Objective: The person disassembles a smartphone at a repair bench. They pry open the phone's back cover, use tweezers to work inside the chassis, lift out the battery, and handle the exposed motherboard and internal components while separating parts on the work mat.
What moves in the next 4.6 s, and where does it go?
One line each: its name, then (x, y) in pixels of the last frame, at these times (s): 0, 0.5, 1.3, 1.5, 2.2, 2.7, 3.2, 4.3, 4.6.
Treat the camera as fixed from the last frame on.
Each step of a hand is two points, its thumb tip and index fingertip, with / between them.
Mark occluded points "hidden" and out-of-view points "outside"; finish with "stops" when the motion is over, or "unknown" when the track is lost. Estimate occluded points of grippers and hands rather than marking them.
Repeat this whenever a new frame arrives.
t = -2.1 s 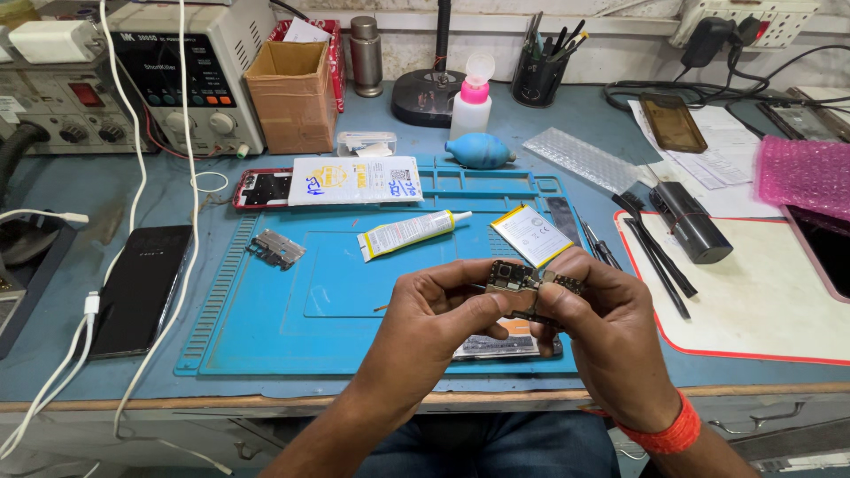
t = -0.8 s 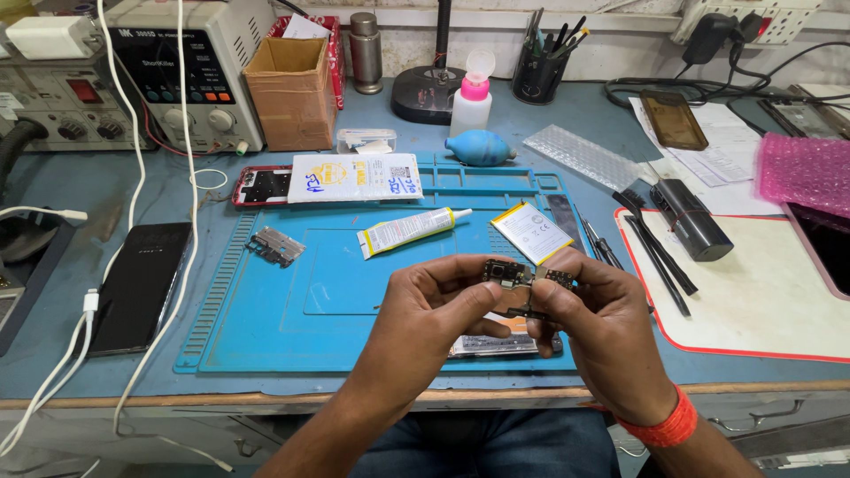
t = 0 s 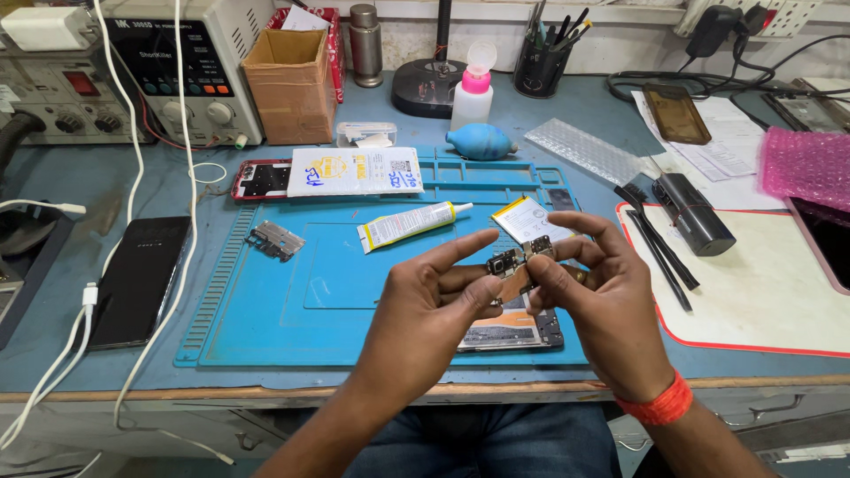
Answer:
phone motherboard with copper foil: (521, 270) (517, 262) (523, 250) (522, 254) (452, 290) (526, 242) (538, 251) (543, 239) (524, 249)
left hand: (495, 279)/(494, 233) (497, 286)/(480, 229) (421, 289)/(426, 268) (422, 289)/(429, 273) (423, 355)/(427, 254) (415, 323)/(417, 253) (415, 324)/(418, 261) (400, 301)/(407, 255) (402, 306)/(409, 260)
right hand: (541, 263)/(547, 223) (504, 302)/(534, 216) (524, 291)/(557, 200) (529, 294)/(557, 205) (470, 321)/(463, 225) (569, 236)/(504, 224) (592, 248)/(508, 226) (593, 236)/(528, 205) (563, 251)/(526, 207)

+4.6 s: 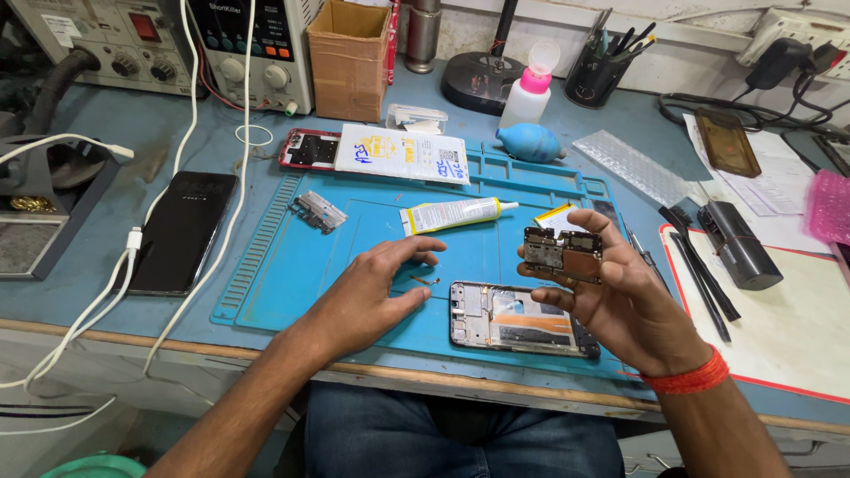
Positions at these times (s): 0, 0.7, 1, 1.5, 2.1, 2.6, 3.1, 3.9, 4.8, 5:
phone motherboard with copper foil: (563, 256) (472, 312) (476, 312) stops
left hand: (427, 297)/(439, 251) (444, 340)/(463, 244) (446, 341)/(462, 245) (451, 341)/(466, 250) (453, 339)/(468, 250) (457, 338)/(470, 249) (454, 339)/(469, 249) (459, 332)/(470, 255) (461, 320)/(472, 257) (462, 321)/(471, 256)
right hand: (608, 264)/(568, 215) (480, 343)/(482, 261) (495, 345)/(481, 259) (494, 346)/(477, 262) (488, 342)/(474, 260) (499, 334)/(493, 250) (492, 341)/(481, 261) (492, 334)/(478, 268) (491, 339)/(479, 291) (492, 340)/(483, 289)

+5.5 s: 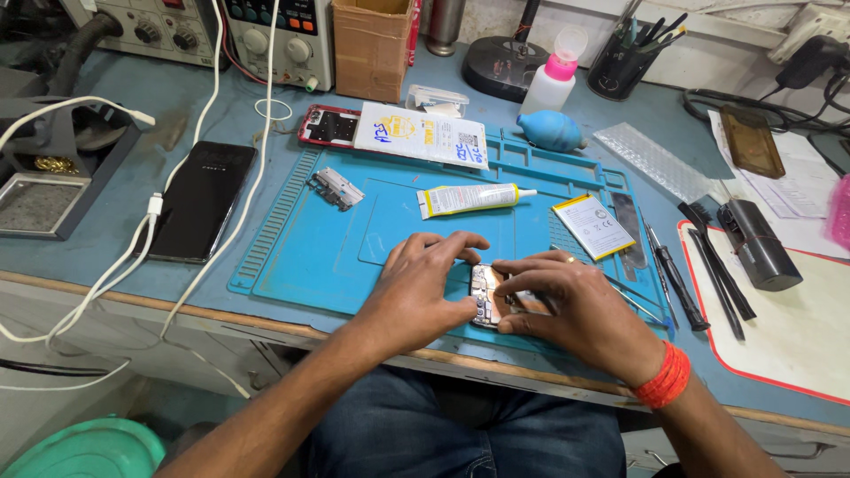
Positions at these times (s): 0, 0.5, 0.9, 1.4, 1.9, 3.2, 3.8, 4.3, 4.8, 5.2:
phone motherboard with copper foil: (490, 296) (491, 296) (501, 250) (495, 241) (536, 286) (538, 310) (533, 302) stops
open smartphone chassis: (537, 303) (539, 304) (536, 283) (523, 310) (539, 356) (526, 368) (533, 378) (530, 379) (537, 378) (528, 374)
left hand: (468, 308)/(480, 245) (467, 306)/(476, 248) (476, 268)/(460, 217) (477, 263)/(477, 219) (509, 310)/(521, 256) (503, 317)/(520, 304) (498, 299)/(522, 294) (498, 297)/(520, 297) (506, 310)/(532, 296) (503, 316)/(523, 293)
right hand: (503, 330)/(499, 299) (533, 348)/(522, 266) (521, 317)/(548, 227) (529, 296)/(546, 243) (562, 277)/(546, 261) (524, 317)/(515, 293) (540, 320)/(518, 273) (530, 344)/(513, 276) (527, 334)/(515, 270) (534, 330)/(524, 268)

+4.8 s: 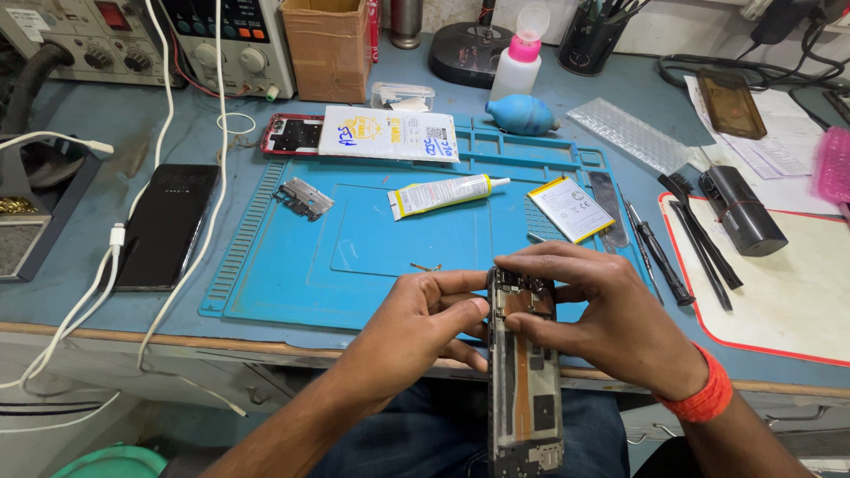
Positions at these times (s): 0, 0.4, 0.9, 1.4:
phone motherboard with copper foil: (522, 295) (521, 292) (513, 287) (493, 267)
open smartphone chassis: (525, 370) (516, 367) (511, 362) (515, 341)
left hand: (491, 304)/(517, 286) (489, 310)/(509, 284) (483, 303)/(503, 279) (473, 287)/(487, 268)
right hand: (515, 325)/(497, 262) (522, 320)/(506, 259) (533, 318)/(508, 262) (525, 296)/(519, 267)

